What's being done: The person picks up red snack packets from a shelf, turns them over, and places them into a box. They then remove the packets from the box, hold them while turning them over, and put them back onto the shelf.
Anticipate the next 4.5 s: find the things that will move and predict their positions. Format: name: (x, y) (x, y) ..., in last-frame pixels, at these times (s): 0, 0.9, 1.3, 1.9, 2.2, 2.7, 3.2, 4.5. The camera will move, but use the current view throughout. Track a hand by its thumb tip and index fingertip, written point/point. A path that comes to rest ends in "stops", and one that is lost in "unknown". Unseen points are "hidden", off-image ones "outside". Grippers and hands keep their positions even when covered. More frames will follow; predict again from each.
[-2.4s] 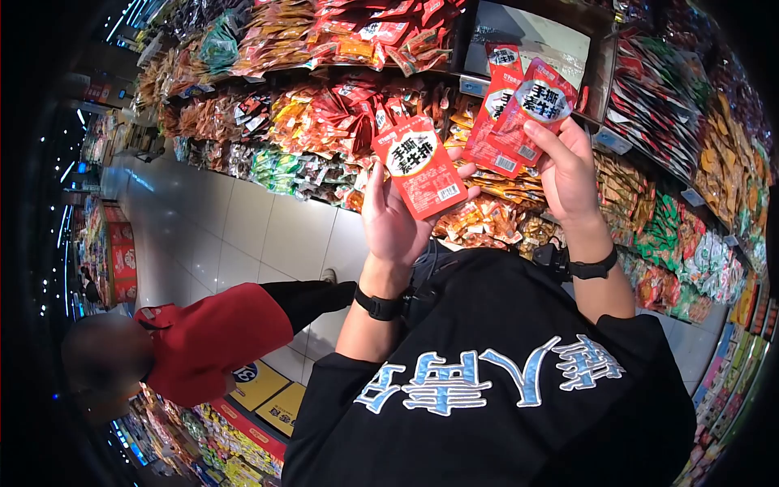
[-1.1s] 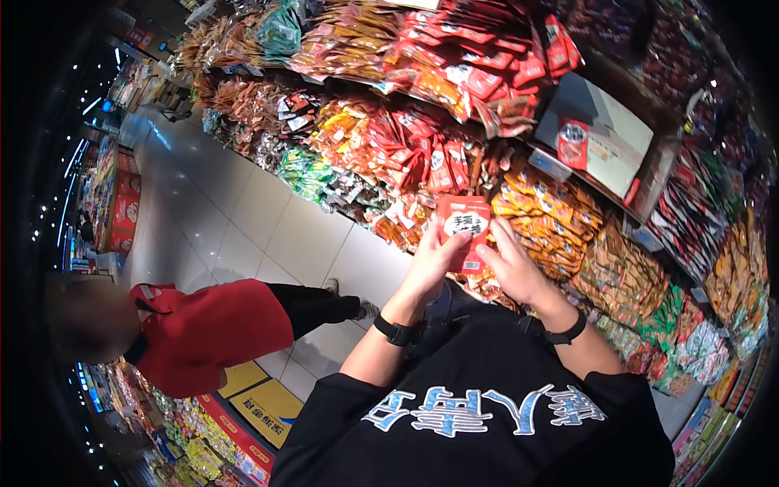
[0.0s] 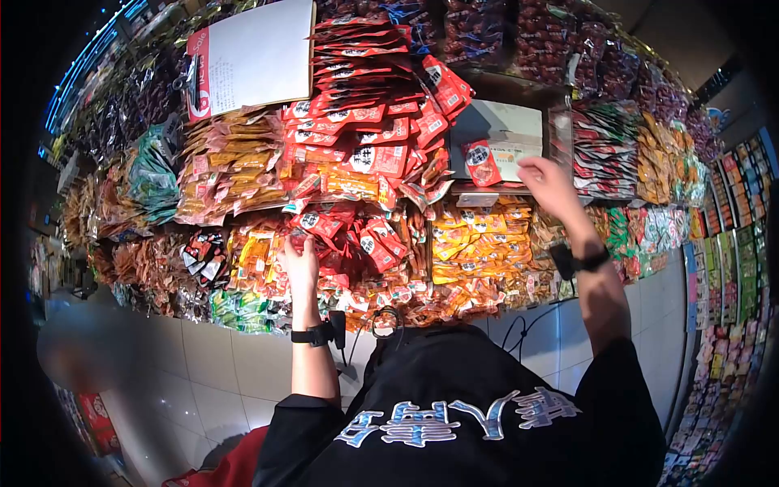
bunch of red snack packets: (482, 163) (441, 248) (423, 263) (395, 273) (407, 272) (471, 251) (522, 300) (499, 307)
left hand: (310, 237)/(287, 237) (454, 255)/(445, 225) (435, 250)/(442, 246) (406, 263)/(412, 257) (422, 262)/(427, 258) (453, 243)/(486, 239) (544, 309)/(540, 290) (508, 336)/(500, 312)
right hand: (519, 173)/(519, 167) (461, 255)/(452, 236) (495, 181)/(490, 176) (479, 176)/(478, 173) (517, 165)/(520, 164) (513, 292)/(512, 285) (554, 317)/(542, 289) (546, 299)/(534, 286)

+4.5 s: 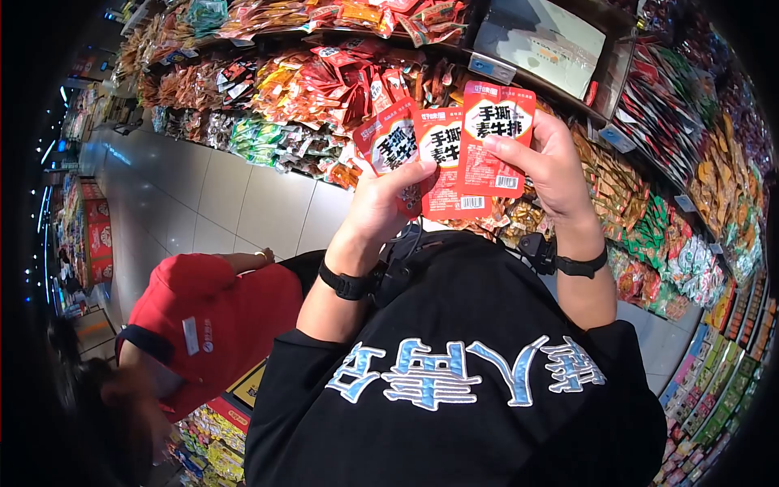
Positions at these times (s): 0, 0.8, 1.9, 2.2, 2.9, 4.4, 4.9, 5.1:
bunch of red snack packets: (453, 158) (526, 148) (558, 167) (508, 166) (288, 100) (336, 58) stops
left hand: (425, 166)/(433, 138) (391, 134)/(484, 152) (498, 168)/(493, 142) (491, 162)/(494, 142) (289, 102)/(289, 97) (285, 86)/(284, 87) (289, 94)/(291, 94) (292, 97)/(293, 97)
right hand: (493, 140)/(485, 121) (572, 135)/(564, 111) (598, 165)/(593, 143) (517, 168)/(521, 135) (390, 104)/(385, 99) (548, 81)/(527, 72) (546, 78)/(530, 76) (543, 77)/(544, 80)

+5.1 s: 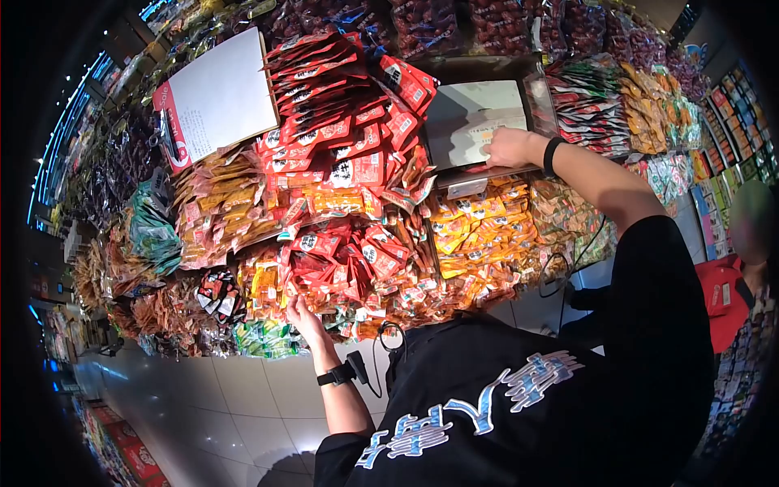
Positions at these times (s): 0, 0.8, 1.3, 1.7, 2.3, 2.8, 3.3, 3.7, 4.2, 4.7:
bunch of red snack packets: (480, 167) (497, 148) (411, 272) (445, 290) (490, 278) (456, 283) (437, 285) (436, 292) (457, 274) (502, 257)
left hand: (298, 298)/(296, 295) (325, 278)/(334, 272) (403, 272)/(415, 258) (440, 295)/(440, 269) (496, 282)/(499, 265) (464, 290)/(473, 272) (440, 291)/(447, 276) (440, 298)/(450, 280) (446, 262)/(467, 257) (481, 261)/(491, 257)
right hand: (498, 162)/(497, 163) (516, 149)/(519, 149) (431, 310)/(436, 296) (460, 249)/(453, 255) (510, 220)/(503, 227) (530, 132)/(529, 130) (530, 130)/(529, 130) (530, 135)/(530, 138) (553, 122)/(558, 123) (523, 297)/(524, 285)

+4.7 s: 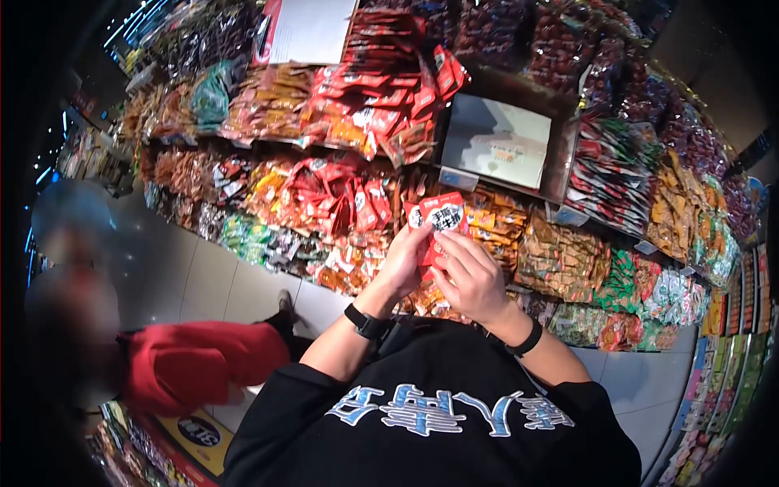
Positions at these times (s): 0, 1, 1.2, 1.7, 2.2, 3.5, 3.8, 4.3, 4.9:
bunch of red snack packets: (441, 225) (394, 234) (370, 227) (343, 228) (363, 233) (388, 225) (384, 240) (386, 236) (384, 227)
left hand: (424, 223)/(435, 226) (375, 227)/(386, 210) (344, 220)/(359, 207) (333, 223)/(345, 209) (353, 241)/(358, 213) (348, 218)/(363, 210) (355, 223)/(368, 216) (361, 236)/(376, 225) (334, 218)/(368, 221)
right hand: (440, 269)/(446, 257) (406, 231)/(407, 215) (385, 219)/(385, 201) (363, 221)/(363, 216) (374, 228)/(391, 231) (414, 213)/(416, 196) (393, 238)/(393, 221) (392, 221)/(389, 207) (413, 203)/(413, 187)

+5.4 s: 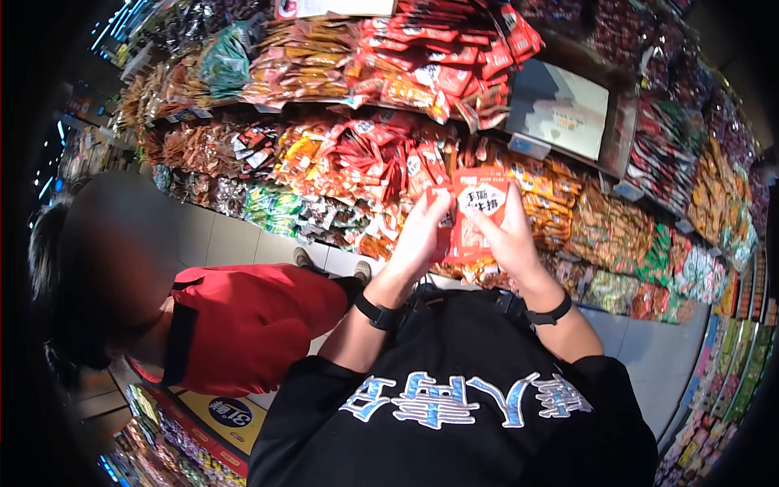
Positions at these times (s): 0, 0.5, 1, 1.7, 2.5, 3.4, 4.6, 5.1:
bunch of red snack packets: (472, 217) (403, 185) hidden hidden hidden hidden hidden hidden
pale green cardboard box: (557, 107) (557, 107) (557, 107) (557, 107) (564, 100) (568, 102) (567, 177) (484, 219)
left hand: (445, 192)/(459, 186) (402, 177)/(393, 173) (364, 110)/(366, 113) (389, 133)/(371, 120) (544, 167)/(552, 145) (541, 182)/(543, 161) (480, 199)/(475, 162) (400, 226)/(410, 194)
right hand: (472, 211)/(483, 179) (482, 197)/(484, 170) (563, 226)/(562, 213) (604, 145)/(605, 141) (606, 146)/(605, 138) (607, 129)/(615, 134) (681, 221)/(671, 219) (537, 114)/(525, 104)

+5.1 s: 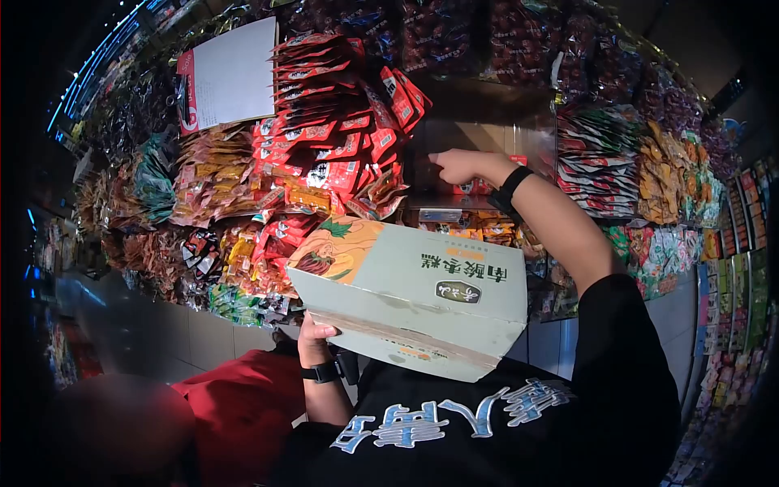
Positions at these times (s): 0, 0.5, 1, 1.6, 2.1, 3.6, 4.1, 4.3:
bunch of red snack packets: (480, 183) (480, 183) (450, 170) (463, 178) (475, 176) (477, 194) stops
right hand: (444, 173)/(432, 164) (432, 169)/(431, 165) (454, 151)/(453, 147) (477, 189)/(474, 174) (498, 175)/(496, 167) (502, 201)/(489, 185) stops

